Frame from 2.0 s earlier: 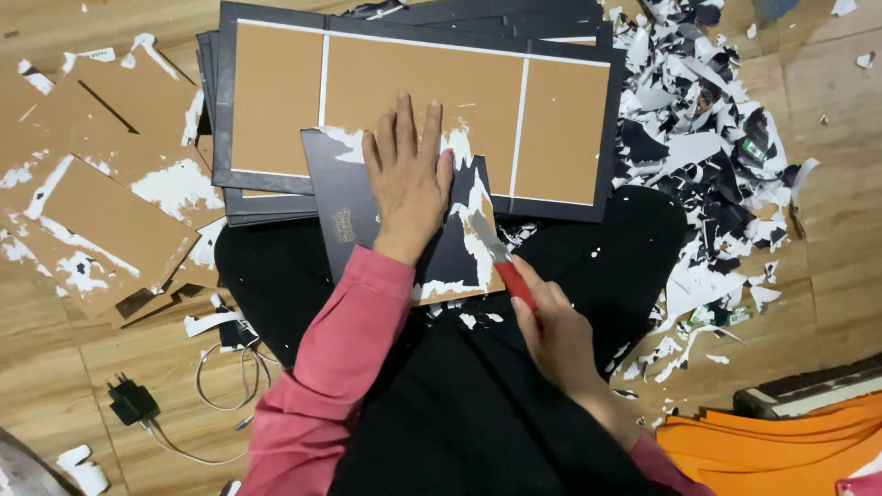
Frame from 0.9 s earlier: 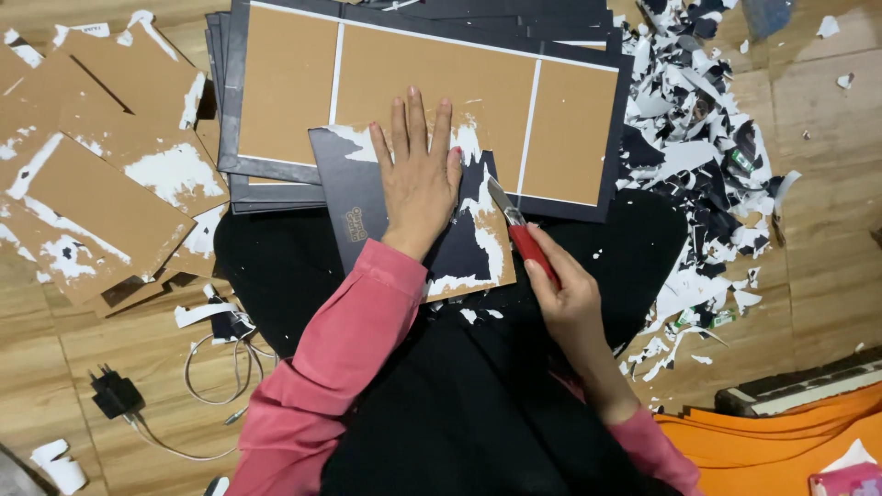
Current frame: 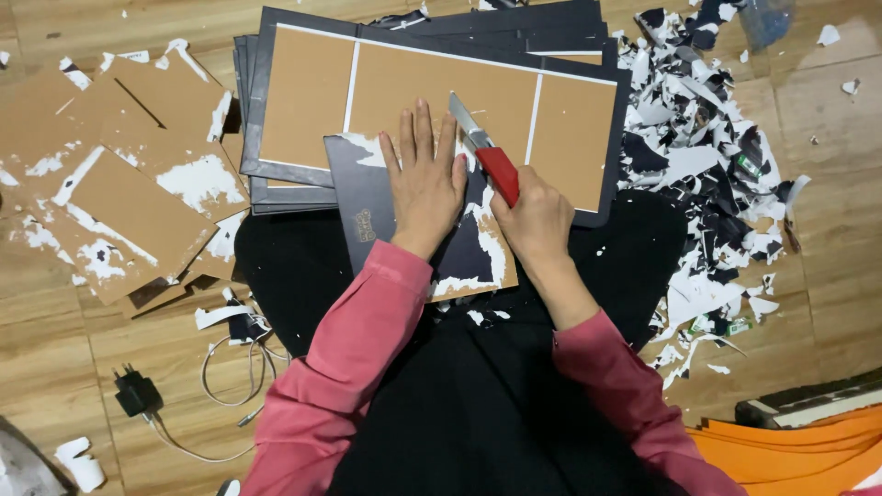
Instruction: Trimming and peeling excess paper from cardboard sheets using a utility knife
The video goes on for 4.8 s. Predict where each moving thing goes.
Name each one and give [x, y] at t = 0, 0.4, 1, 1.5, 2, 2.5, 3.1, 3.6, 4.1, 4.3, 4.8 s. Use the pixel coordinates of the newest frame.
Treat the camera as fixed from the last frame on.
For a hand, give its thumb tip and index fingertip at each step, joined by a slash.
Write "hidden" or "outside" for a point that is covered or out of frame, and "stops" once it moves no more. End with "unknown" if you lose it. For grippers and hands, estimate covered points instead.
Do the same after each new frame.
red utility knife: [492, 161] [520, 170] [546, 223] [531, 255] [527, 255] [534, 258] [527, 237] [638, 236] [538, 272] [535, 275] [533, 246]
cardboard square with torn navy paper: [423, 218] [450, 248] [443, 274] [440, 275] [442, 278] [442, 279] [439, 271] [404, 134] [410, 174] stops
left hand: [463, 156]/[450, 116] [466, 163]/[440, 172] [459, 174]/[444, 207] [457, 181]/[431, 206] [471, 185]/[446, 211] [473, 184]/[449, 213] [431, 166]/[416, 201] [505, 212]/[486, 217] [458, 142]/[431, 91] stops
right hand: [497, 194]/[517, 192] [509, 207]/[514, 203] [517, 257]/[515, 250] [512, 274]/[518, 278] [521, 276]/[526, 283] [523, 275]/[525, 281] [498, 259]/[499, 267] [600, 241]/[593, 231] [542, 299]/[549, 255] [541, 300]/[544, 257] [538, 267]/[539, 226]

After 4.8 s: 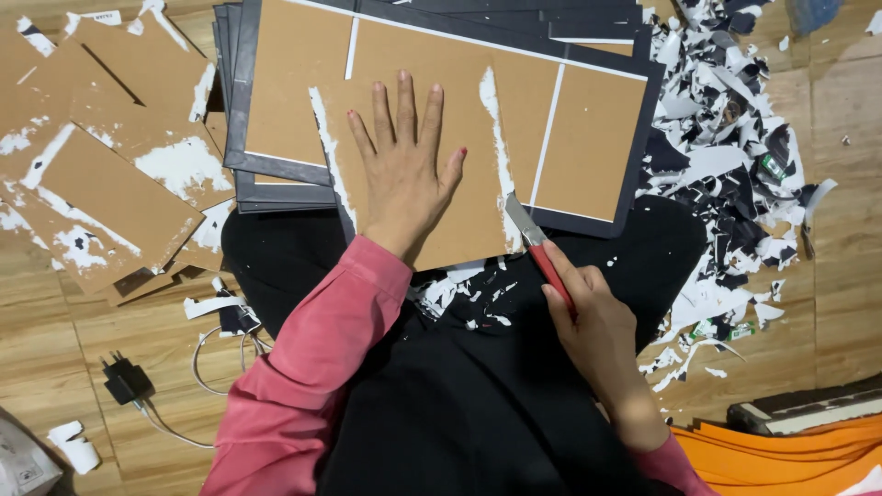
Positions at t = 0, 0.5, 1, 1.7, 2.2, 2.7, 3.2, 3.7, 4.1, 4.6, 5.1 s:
red utility knife: [543, 262] [581, 264] [610, 266] [541, 279] [547, 142] [567, 162] stops
cardboard square with torn navy paper: [416, 172] [422, 171] [341, 123] [432, 163] stops
left hand: [462, 147]/[437, 84] [507, 272]/[503, 177] [230, 271]/[230, 223] [461, 279]/[489, 276] [421, 245]/[441, 228] [377, 7]/outside outside outside outside [450, 116]/[433, 25] [464, 235]/[444, 164]
right hand: [548, 287]/[551, 242] [570, 289]/[596, 252] [597, 290]/[628, 257] [537, 307]/[559, 264] [550, 182]/[566, 141] [465, 307]/[455, 284] [437, 309]/[426, 299] [438, 307]/[425, 300] [437, 306]/[426, 300] [482, 303]/[473, 290] [563, 198]/[572, 149]

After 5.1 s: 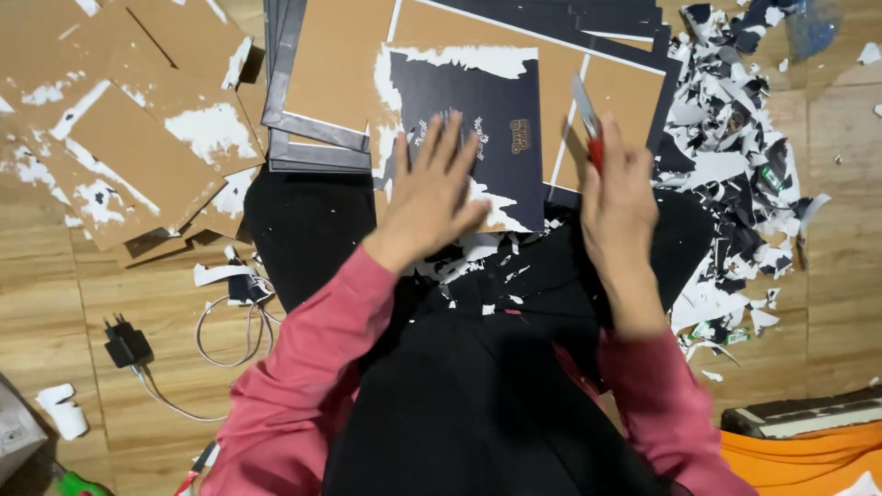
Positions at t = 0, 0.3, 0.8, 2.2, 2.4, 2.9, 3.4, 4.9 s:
red utility knife: [593, 138] [541, 292] [587, 265] [611, 126] stops
cardboard square with torn navy paper: [459, 138] [456, 142] [453, 142] [442, 155] [450, 144] [463, 257] [492, 284] [407, 251]
left hand: [491, 203]/[477, 134] [490, 236]/[498, 167] [534, 220]/[522, 221] [438, 185]/[438, 179] [452, 219]/[446, 199] [528, 226]/[496, 235] [583, 245]/[541, 253] [460, 217]/[409, 228]
right hand: [589, 171]/[602, 123] [532, 305]/[544, 258] [569, 273]/[591, 240] [535, 191]/[543, 187] [565, 206]/[564, 211] [566, 273]/[563, 278] [629, 256]/[623, 262] [494, 274]/[494, 274]

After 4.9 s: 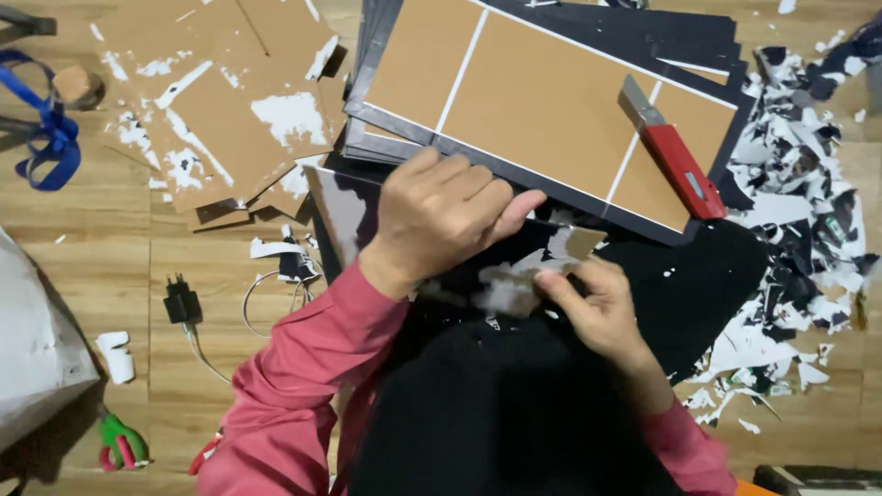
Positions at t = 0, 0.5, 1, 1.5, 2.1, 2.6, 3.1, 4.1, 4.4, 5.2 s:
red utility knife: [671, 154] [671, 154] [658, 161] [604, 229] [729, 269] [634, 272] [611, 274] [632, 265] [663, 263] [641, 285]
cardboard square with torn navy paper: [462, 248] [519, 129] [525, 131] [520, 129] [526, 96] [545, 114] [541, 113] [541, 112] [541, 108] [557, 185]
left hand: [540, 209]/[486, 217] [493, 135]/[481, 126] [489, 137]/[473, 84] [458, 200]/[413, 186] [467, 173]/[463, 154] [497, 112]/[468, 45] [592, 130]/[584, 71] [597, 146]/[587, 81] [568, 209]/[596, 181] [665, 121]/[674, 79]
right hand: [547, 277]/[547, 278] [575, 219]/[575, 194] [660, 194]/[689, 153] [574, 244]/[583, 224] [701, 264]/[696, 242] [624, 287]/[654, 247] [611, 295]/[622, 257] [625, 289]/[639, 247] [649, 284]/[679, 244] [633, 307]/[661, 268]

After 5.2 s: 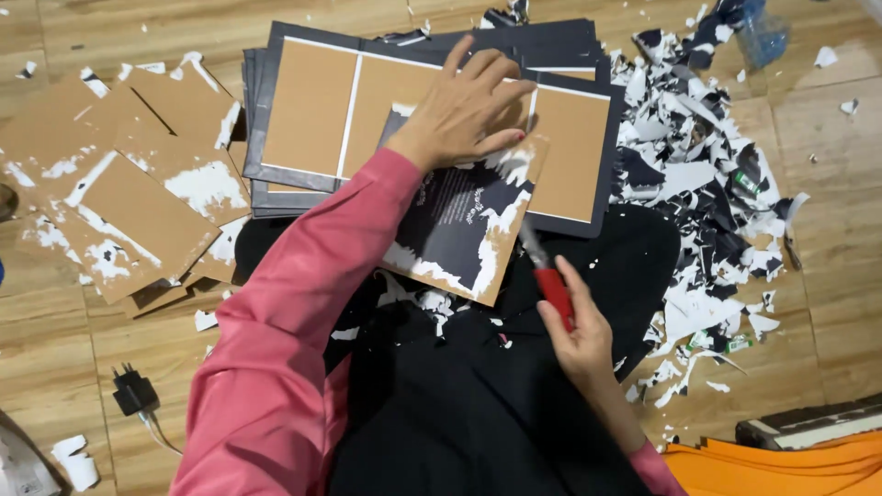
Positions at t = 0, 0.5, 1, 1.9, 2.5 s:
red utility knife: [550, 282] [548, 265] [536, 252] [519, 260] [572, 255]
cardboard square with torn navy paper: [455, 204] [446, 191] [439, 203] [422, 228] [414, 247]
left hand: [525, 129]/[524, 90] [423, 271]/[437, 303] [457, 273]/[470, 301] [450, 292]/[472, 321] [446, 315]/[465, 342]
right hand: [546, 305]/[563, 262] [544, 280]/[550, 247] [533, 274]/[540, 239] [514, 281]/[523, 242] [534, 260]/[544, 243]

